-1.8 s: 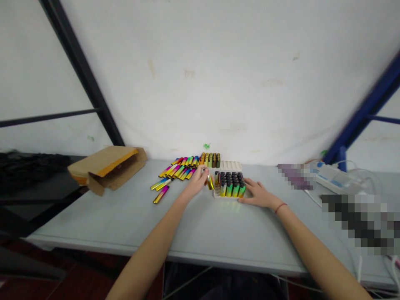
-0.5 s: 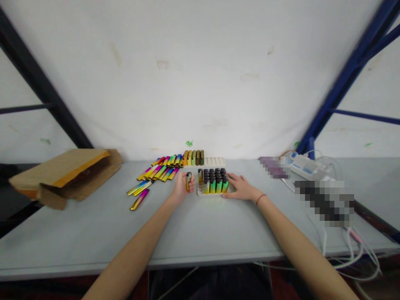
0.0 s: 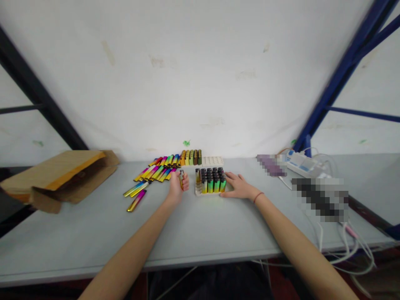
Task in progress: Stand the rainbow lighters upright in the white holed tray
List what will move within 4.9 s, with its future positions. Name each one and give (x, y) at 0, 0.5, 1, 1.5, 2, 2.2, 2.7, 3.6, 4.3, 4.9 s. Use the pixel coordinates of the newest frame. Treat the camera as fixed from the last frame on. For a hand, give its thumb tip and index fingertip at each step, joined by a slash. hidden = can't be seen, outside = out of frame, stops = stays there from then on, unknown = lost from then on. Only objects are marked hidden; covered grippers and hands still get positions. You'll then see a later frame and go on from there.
gold rainbow lighter: (182, 179) (183, 180) (182, 178) (196, 178) (198, 180) stops
pink and gold rainbow lighter: (136, 201) (136, 201) (136, 201) (136, 201) (136, 201) (136, 201) (143, 194) (176, 176) (181, 178) (176, 177)
left hand: (181, 170)/(182, 178) (183, 171)/(185, 179) (182, 171)/(183, 178) (198, 175)/(197, 173) (199, 179)/(198, 174) (192, 177)/(192, 173) (148, 197)/(144, 191) (182, 168)/(179, 172) (181, 170)/(183, 176) (173, 168)/(178, 178)

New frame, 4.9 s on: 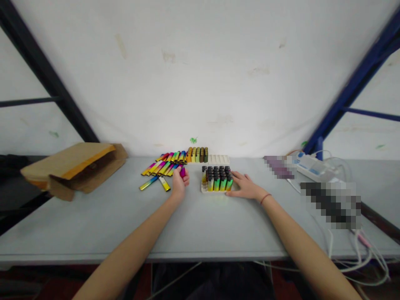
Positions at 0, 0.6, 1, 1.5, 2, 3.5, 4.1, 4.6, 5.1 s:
pink and gold rainbow lighter: (182, 172) (189, 175) (202, 174) (204, 178) stops
silver and gold rainbow lighter: (164, 183) (164, 183) (164, 183) (164, 183) (167, 186) (183, 174) (183, 174) (184, 174) (198, 177)
left hand: (180, 164)/(185, 174) (189, 166)/(191, 174) (203, 173)/(203, 172) (205, 178)/(204, 171) (173, 171)/(162, 176) (180, 161)/(185, 176) (181, 165)/(184, 176) (183, 164)/(187, 173) (201, 174)/(200, 171)

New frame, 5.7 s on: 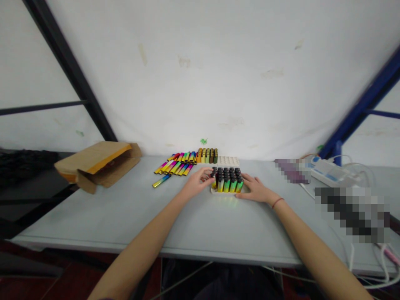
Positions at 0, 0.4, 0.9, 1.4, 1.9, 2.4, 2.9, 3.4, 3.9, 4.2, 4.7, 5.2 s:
blue and gold rainbow lighter: (161, 181) (161, 181) (176, 179) (190, 176) (204, 179) (203, 179) (201, 178) (202, 177) (199, 176) (198, 177) (208, 175) (214, 177)
left hand: (214, 180)/(214, 173) (216, 182)/(216, 178) (172, 175)/(165, 173) (194, 172)/(192, 175) (205, 170)/(208, 171) (204, 168)/(208, 172) (201, 167)/(204, 177) (202, 170)/(203, 176) (199, 169)/(201, 175) (199, 165)/(201, 172) (210, 171)/(209, 169) (215, 179)/(214, 174)

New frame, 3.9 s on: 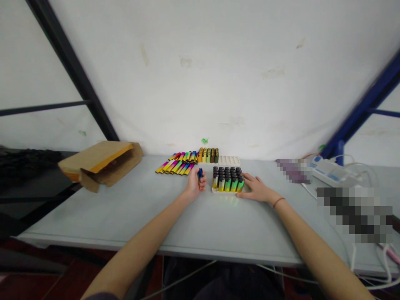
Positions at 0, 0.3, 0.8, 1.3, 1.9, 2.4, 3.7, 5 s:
white holed tray filled with lighters: (228, 187) (228, 187) (228, 182) (228, 180) (227, 180) (227, 180) (229, 177) (258, 168)
blue and gold rainbow lighter: (200, 176) (199, 176) (209, 174) (215, 176) stops
left hand: (200, 168)/(201, 175) (200, 165)/(202, 172) (211, 171)/(209, 168) (215, 178)/(215, 173) (190, 166)/(191, 162) (190, 171)/(186, 165) (200, 168)/(202, 171) (234, 173)/(233, 166)
right hand: (235, 196)/(236, 178) (235, 196)/(235, 178) (235, 191)/(235, 176) (234, 189)/(235, 174) (233, 189)/(235, 175) (232, 189)/(234, 175) (235, 185)/(236, 171) (256, 175)/(262, 166)

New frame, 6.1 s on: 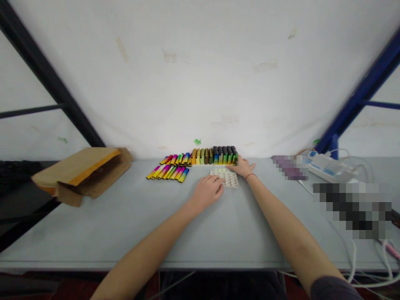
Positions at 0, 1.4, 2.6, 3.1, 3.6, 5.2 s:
blue and gold rainbow lighter: (184, 175) (203, 174) (197, 174) (196, 174) (201, 172) (232, 169)
left hand: (220, 185)/(224, 182) (204, 166)/(206, 171) (196, 166)/(200, 173) (194, 166)/(198, 172) (202, 164)/(203, 166) (189, 173)/(188, 172)
right hand: (226, 166)/(234, 157) (228, 189)/(230, 174) stops

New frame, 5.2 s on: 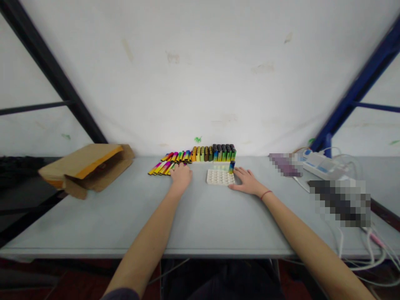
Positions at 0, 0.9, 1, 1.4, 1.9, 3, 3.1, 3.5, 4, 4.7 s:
pink and gold rainbow lighter: hidden (201, 166) (202, 167) (206, 171) (207, 171) (206, 170) (209, 169) (231, 168) stops
left hand: (189, 170)/(189, 169) (199, 161)/(203, 165) unknown

